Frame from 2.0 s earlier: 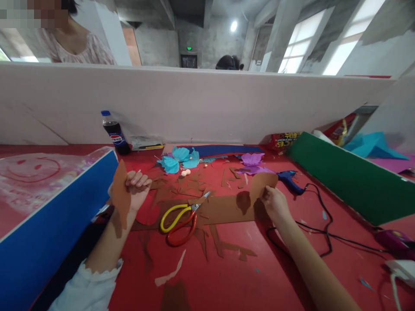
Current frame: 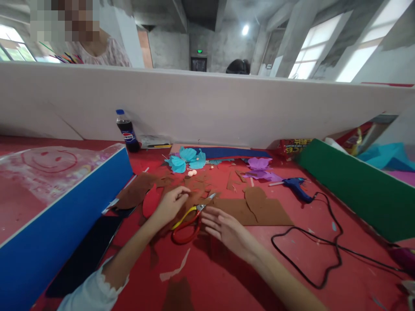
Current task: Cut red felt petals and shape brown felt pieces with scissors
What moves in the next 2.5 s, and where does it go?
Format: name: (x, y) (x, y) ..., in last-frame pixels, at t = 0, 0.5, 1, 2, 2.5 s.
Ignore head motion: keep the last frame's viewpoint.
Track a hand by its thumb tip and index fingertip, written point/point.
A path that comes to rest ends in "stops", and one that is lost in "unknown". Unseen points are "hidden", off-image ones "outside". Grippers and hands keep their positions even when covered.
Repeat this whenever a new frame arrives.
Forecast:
brown felt piece with pointed, jagged edge: (184, 210) (205, 224) stops
large brown felt offcut: (136, 191) (136, 191) (136, 191) (139, 187) (146, 182)
left hand: (187, 196)/(190, 195) (199, 207)/(205, 202) (147, 192)/(142, 184) (127, 189)/(133, 181) (139, 183)/(141, 171)
right hand: (218, 218)/(208, 209) (216, 219)/(210, 217) (220, 216)/(216, 217) stops

